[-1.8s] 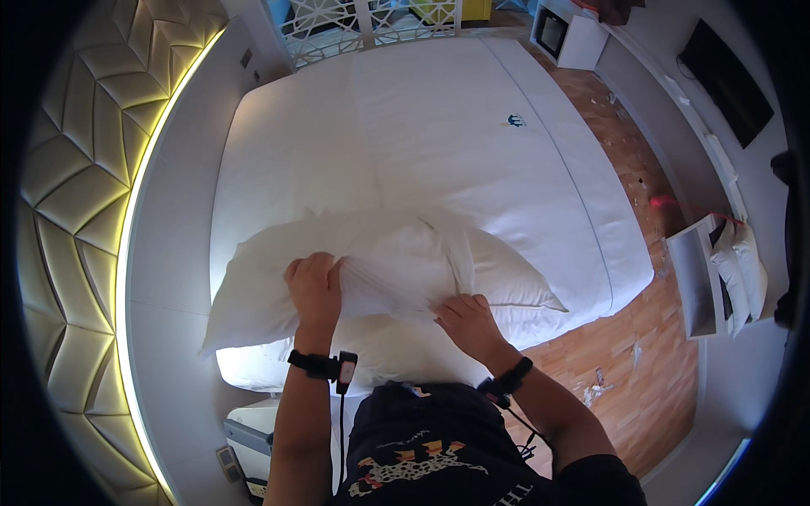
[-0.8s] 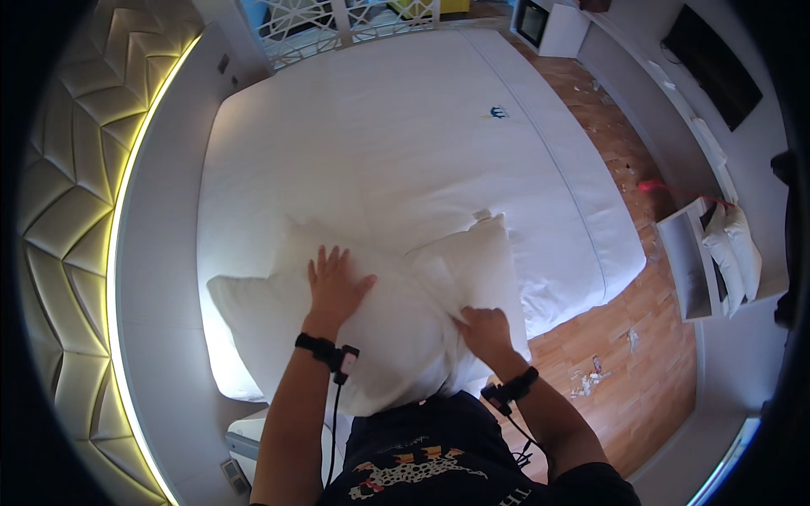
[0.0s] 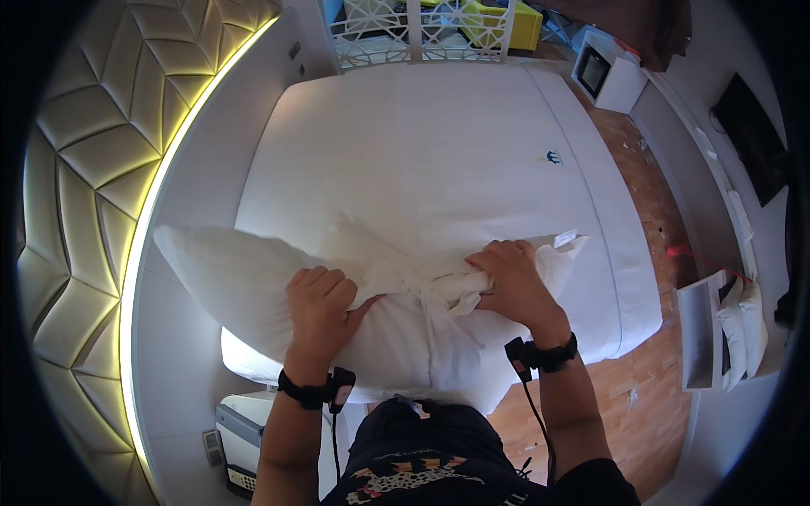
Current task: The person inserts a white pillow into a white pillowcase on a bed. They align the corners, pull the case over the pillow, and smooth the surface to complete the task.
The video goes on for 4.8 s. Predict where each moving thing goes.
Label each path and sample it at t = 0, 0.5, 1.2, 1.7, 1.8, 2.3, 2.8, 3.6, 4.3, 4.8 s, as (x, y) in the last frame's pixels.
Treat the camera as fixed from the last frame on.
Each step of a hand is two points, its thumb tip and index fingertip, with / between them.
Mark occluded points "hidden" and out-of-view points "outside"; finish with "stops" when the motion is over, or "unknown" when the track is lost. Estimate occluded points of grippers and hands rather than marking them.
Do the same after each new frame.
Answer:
white pillow: (487, 297) (443, 298) (447, 314) (473, 322) (475, 321) (481, 311) (485, 305) (479, 306) (507, 262) (495, 255)
white pillowcase: (329, 310) (315, 325) (316, 354) (339, 345) (339, 342) (381, 362) (397, 355) (399, 355) (405, 343) (392, 343)
left hand: (376, 300)/(346, 305) (401, 375)/(383, 370) (405, 340)/(384, 331) (427, 305)/(431, 307) (424, 301)/(433, 297) (418, 298)/(425, 287) (429, 281)/(424, 278) (421, 284)/(419, 293) (466, 303)/(449, 277) (418, 322)/(387, 319)
right hand: (472, 305)/(471, 266) (450, 342)/(458, 307) (436, 367)/(442, 323) (416, 381)/(418, 365) (419, 397)/(424, 381) (476, 399)/(484, 394) (482, 372)/(483, 371) (491, 391)/(496, 388) (505, 312)/(514, 313) (480, 306)/(491, 278)

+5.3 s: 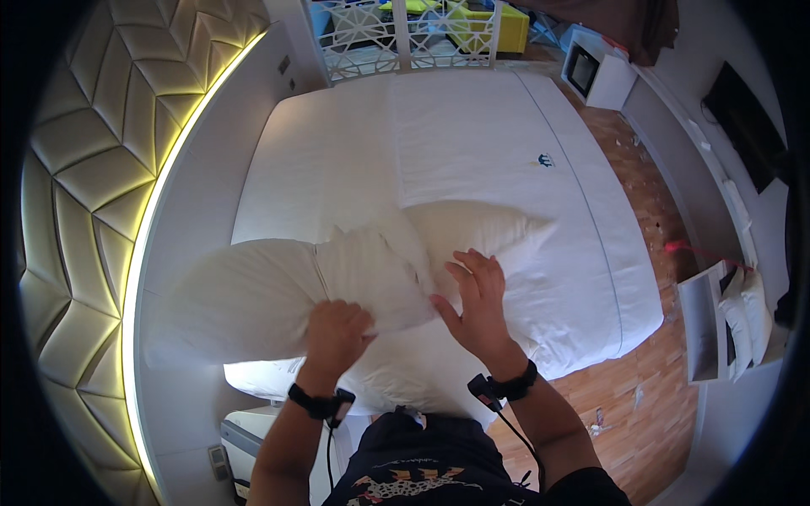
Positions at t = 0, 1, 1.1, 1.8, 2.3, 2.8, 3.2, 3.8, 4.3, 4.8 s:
white pillow: (456, 238) (465, 298) (466, 298) (461, 295) (446, 282) (468, 305) (470, 309) (462, 301) (458, 303) (467, 288)
white pillowcase: (297, 293) (353, 339) (354, 339) (360, 351) (353, 353) (367, 349) (390, 361) (379, 362) (362, 379) (369, 373)
left hand: (372, 338)/(364, 329) (411, 371)/(408, 363) (412, 364)/(408, 353) (427, 366)/(389, 324) (427, 375)/(391, 333) (419, 357)/(386, 316) (423, 355)/(389, 316) (377, 314)/(357, 308) (386, 345)/(364, 348) (395, 352)/(368, 355)
right hand: (431, 300)/(446, 267) (450, 343)/(456, 341) (444, 345)/(450, 342) (474, 340)/(482, 331) (447, 279)/(451, 278) (458, 359)/(467, 356) (493, 385)/(501, 382) (446, 345)/(457, 332) (412, 328)/(418, 324) (437, 312)/(439, 308)

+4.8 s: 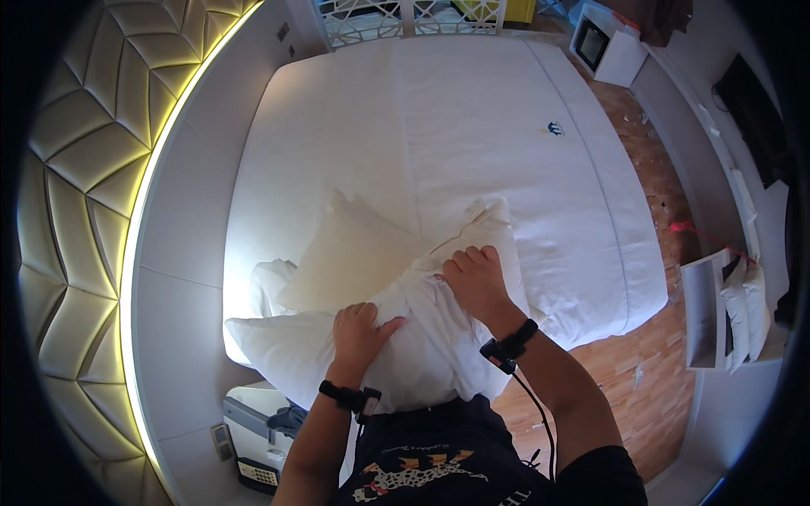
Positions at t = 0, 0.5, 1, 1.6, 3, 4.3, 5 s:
white pillow: (478, 253) (475, 258) (479, 274) (469, 285) (485, 326) (476, 317) (470, 310)
left hand: (401, 321)/(373, 325) (394, 305)/(382, 294) (414, 286)/(416, 269) (414, 323)/(419, 304) (424, 313)/(436, 300) (434, 339)/(429, 337) (413, 327)/(417, 315)
right hand: (446, 279)/(449, 274) (495, 303)/(500, 297) (460, 341)/(467, 337) (470, 268)/(479, 245) (438, 324)/(442, 304) (450, 309)/(451, 304) (460, 315)/(454, 286)

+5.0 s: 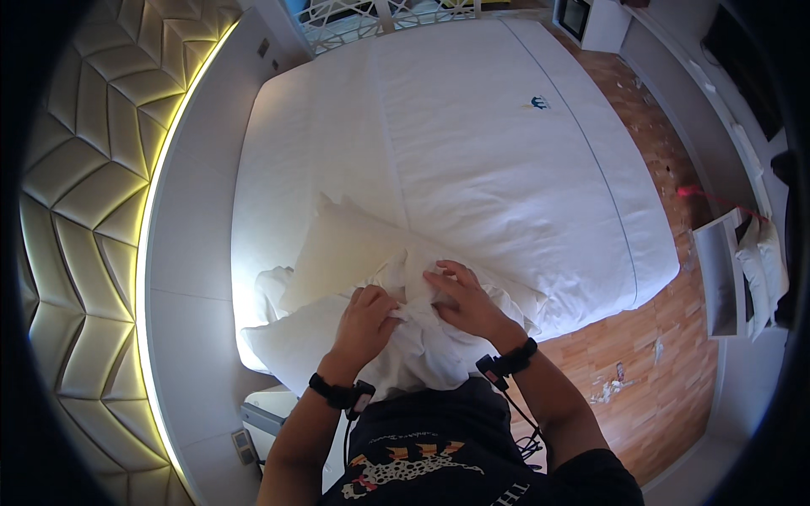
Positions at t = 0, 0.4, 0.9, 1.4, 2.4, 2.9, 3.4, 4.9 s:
white pillow: (449, 297) (439, 283) (453, 281) (454, 270) (458, 266) (443, 274) (445, 300) (462, 306)
white pillowcase: (367, 342) (352, 346) (348, 346) (351, 337) (353, 338) (352, 344) (355, 344) (377, 341)
left hand: (392, 318)/(394, 306) (379, 312)/(378, 300) (386, 303)/(382, 293) (396, 306)/(397, 294) (401, 295)/(401, 285) (388, 304)/(387, 300) (395, 307)/(403, 283) (420, 305)/(418, 298)
right hand: (441, 303)/(430, 274) (421, 302)/(428, 271) (404, 309)/(413, 293) (421, 299)/(421, 282) (420, 307)/(422, 291) (446, 231)/(461, 207) (435, 275)/(439, 256) (435, 314)/(431, 291)

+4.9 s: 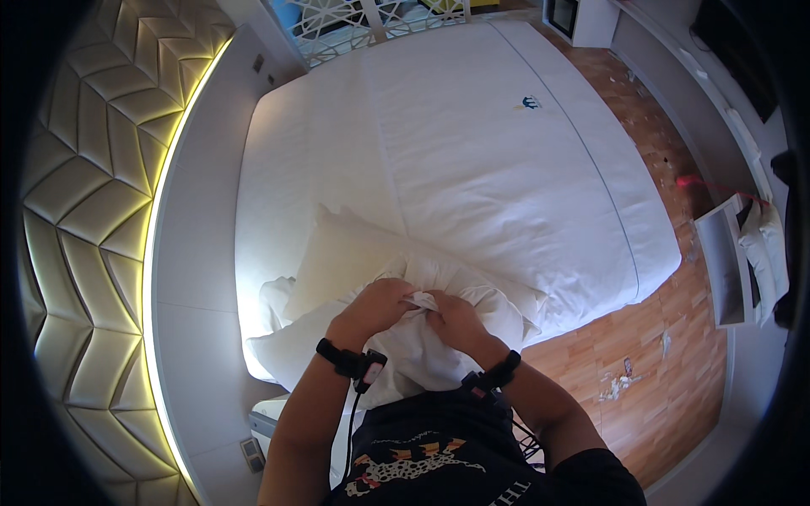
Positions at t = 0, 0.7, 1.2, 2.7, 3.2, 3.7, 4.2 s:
white pillowcase: (373, 344) (376, 341) (375, 343) (374, 341) (372, 344) (374, 333) (379, 327)
left hand: (414, 307)/(412, 301) (414, 297)/(409, 290) (408, 314)/(404, 309) (424, 322)/(426, 313) (381, 328)/(384, 312) (347, 278)/(349, 260) (371, 265)/(375, 247)
right hand: (430, 315)/(424, 293) (428, 313)/(422, 299) (426, 311)/(423, 295) (433, 293)/(436, 288) (426, 288)/(429, 282) (435, 324)/(438, 315) (431, 338)/(436, 333)

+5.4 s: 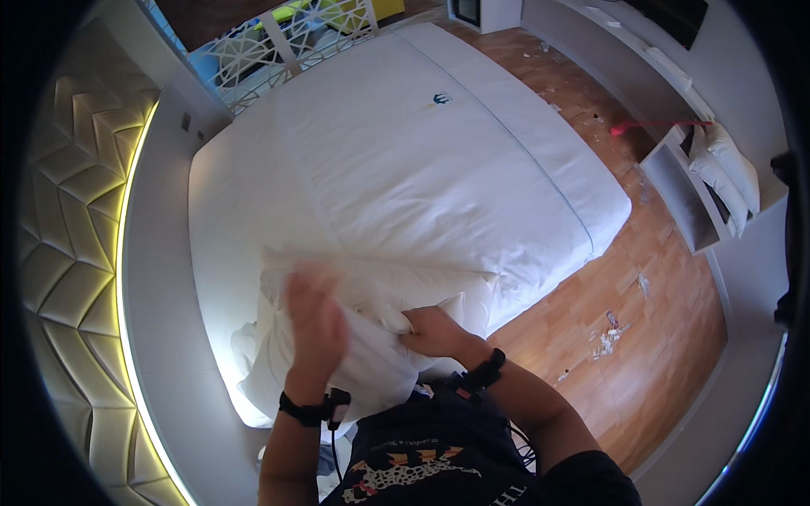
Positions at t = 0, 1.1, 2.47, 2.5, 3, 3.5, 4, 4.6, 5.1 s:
white pillow: (424, 319) (444, 314) (295, 321) (291, 320) (279, 328) (272, 322) (263, 308) (237, 319) (225, 334)
white pillowcase: (348, 354) (367, 337) (267, 330) (266, 332) (250, 327) (251, 333) (234, 319) (214, 332) (196, 354)
left hand: (331, 304)/(333, 274) (409, 311)/(402, 308) (263, 292)/(265, 283) (258, 292)/(258, 283) (305, 336)/(278, 317) (254, 362)/(248, 358) (301, 330)/(271, 299) (257, 357)/(234, 362) (215, 372)/(208, 387)
right hand: (401, 339)/(402, 327) (434, 342)/(454, 314) (317, 335)/(310, 327) (312, 335)/(307, 328) (307, 314)/(311, 317) (289, 312)/(302, 312) (287, 314)/(291, 309) (292, 345)/(259, 328) (309, 382)/(280, 318)

